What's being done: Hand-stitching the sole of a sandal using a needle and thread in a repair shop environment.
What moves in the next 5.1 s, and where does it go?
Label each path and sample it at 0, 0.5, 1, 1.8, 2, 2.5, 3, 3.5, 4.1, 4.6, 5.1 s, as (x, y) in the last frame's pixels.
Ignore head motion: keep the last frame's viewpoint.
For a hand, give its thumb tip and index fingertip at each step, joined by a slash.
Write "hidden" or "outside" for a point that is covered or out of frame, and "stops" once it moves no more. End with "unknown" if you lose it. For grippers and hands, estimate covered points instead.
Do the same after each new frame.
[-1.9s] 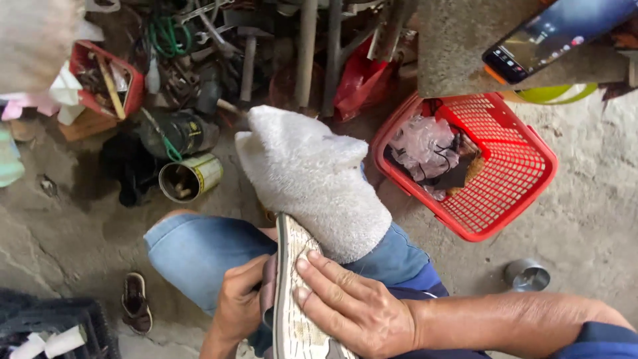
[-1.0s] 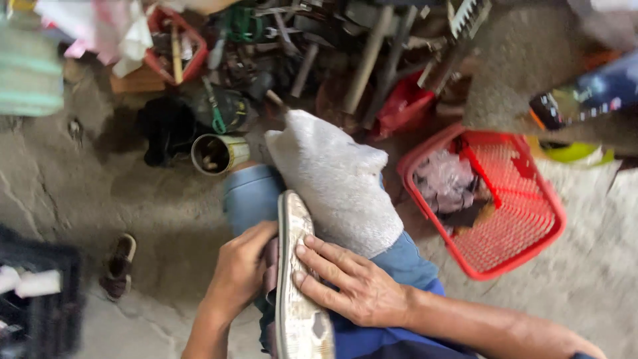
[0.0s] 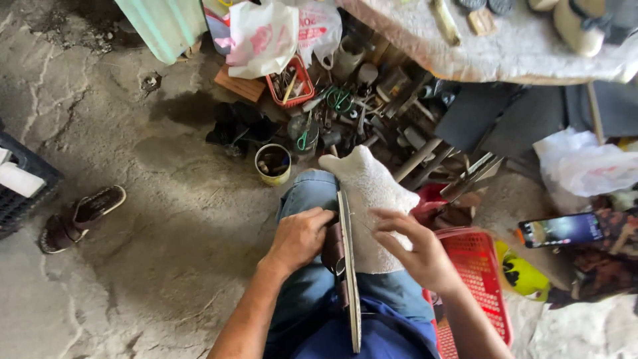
brown strap sandal with cream sole: (346, 269) (366, 279) (378, 261) (390, 248) (389, 253) (387, 251) (386, 261) (390, 258) (391, 252) (391, 252) (396, 250)
stitching awl with dark handle: hidden hidden hidden (361, 219) (314, 242) (326, 228) (337, 214) (348, 200) (337, 211) (357, 222) (367, 213)
left hand: (322, 223)/(334, 219) (348, 227)/(355, 229) (352, 215)/(355, 216) (374, 217)/(334, 224) (326, 236)/(297, 252) (350, 198)/(327, 229) (343, 191)/(339, 233) (358, 197)/(359, 195) (354, 205)/(345, 208) (354, 223)/(360, 207) (367, 214)/(369, 198)
right hand: (377, 234)/(373, 227) (379, 234)/(372, 220) (390, 225)/(382, 195) (394, 232)/(374, 203) (390, 238)/(377, 205) (426, 245)/(418, 240) (363, 203)/(361, 201) (364, 201)/(363, 199) (408, 233)/(430, 248) (424, 221)/(421, 241) (414, 275)/(405, 246)

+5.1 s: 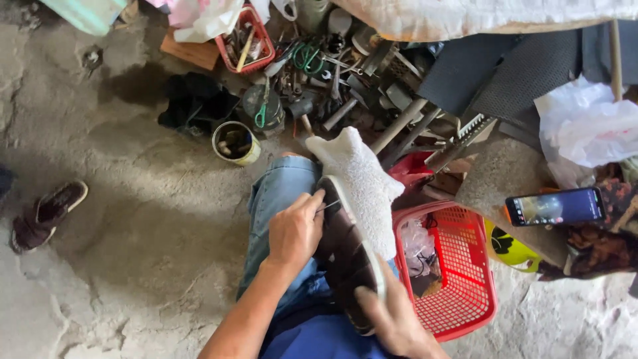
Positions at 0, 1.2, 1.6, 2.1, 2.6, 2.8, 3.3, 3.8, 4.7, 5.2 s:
brown strap sandal with cream sole: (349, 254) (366, 267) (349, 261) (345, 263) (345, 264) (345, 264) (364, 255) (372, 251) (370, 255) (376, 256)
stitching awl with dark handle: (322, 208) (256, 274) (92, 244) (317, 227) (317, 237) (321, 234) (310, 215) (349, 232) (363, 227) (359, 228)
left hand: (322, 210)/(323, 191) (279, 281)/(272, 286) (110, 247)/(95, 236) (313, 228)/(314, 229) (312, 231)/(318, 226) (315, 229)/(321, 222) (302, 242)/(307, 215) (336, 254)/(347, 230) (349, 248)/(360, 227) (342, 251)/(357, 228)
right hand: (359, 292)/(356, 251) (393, 305)/(394, 268) (363, 294)/(357, 260) (356, 301)/(360, 256) (445, 259)/(445, 271) (455, 262)/(459, 286) (405, 282)/(388, 266) (431, 260)/(413, 247) (432, 256)/(415, 246) (440, 262)/(420, 251)

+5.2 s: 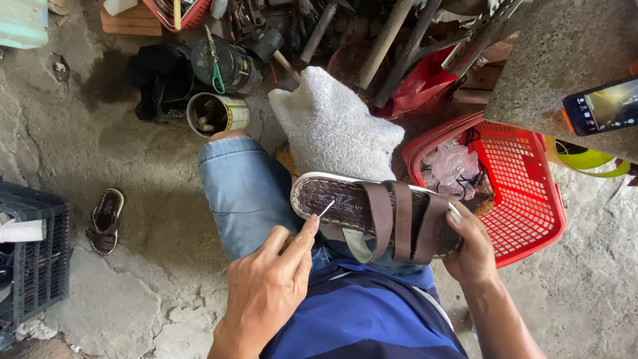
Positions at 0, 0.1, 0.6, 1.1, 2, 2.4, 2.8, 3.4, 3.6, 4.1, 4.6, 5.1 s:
brown strap sandal with cream sole: (375, 217) (380, 219) (335, 267) (310, 261) (304, 265) (307, 259) (300, 264) (304, 256) (307, 254) (312, 250) (316, 247) (295, 260)
stitching awl with dark handle: (321, 213) (319, 213) (277, 233) (274, 231) (269, 227) (261, 234) (265, 224) hidden hidden hidden hidden (259, 224)
thin dark thread: hidden hidden (355, 206) (355, 206) (355, 206) (355, 206) (355, 206) (355, 206) (355, 206) (330, 195) (333, 197) (319, 201)
left hand: (305, 245)/(316, 216) (303, 243)/(315, 216) (281, 229)/(298, 210) (292, 223)/(285, 229) (286, 221)/(286, 227) (270, 228)/(279, 214) (276, 221)/(290, 207) (266, 229)/(269, 224) (263, 225)/(274, 217) (269, 214)/(282, 216) (277, 217)/(282, 220) (269, 228)/(245, 236)
right hand: (450, 218)/(428, 202) (459, 242)/(433, 210) (341, 341)/(344, 266) (343, 316)/(306, 280) (308, 352)/(281, 286) (346, 310)/(323, 251) (277, 346)/(289, 236) (304, 219)/(302, 213) (318, 247)/(311, 243) (317, 221)/(303, 199) (324, 222)/(317, 214) (314, 209)/(304, 201)

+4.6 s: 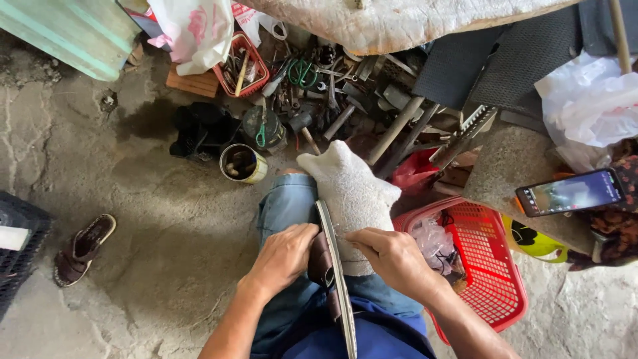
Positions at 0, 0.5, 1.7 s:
brown strap sandal with cream sole: (332, 277) (324, 277) (352, 269)
stitching awl with dark handle: hidden (283, 251) (322, 255)
left hand: (309, 242)/(312, 245) (292, 256)/(268, 260) (341, 268)/(315, 261)
right hand: (355, 245)/(348, 238) (348, 232)/(342, 225) (386, 309)/(368, 248)

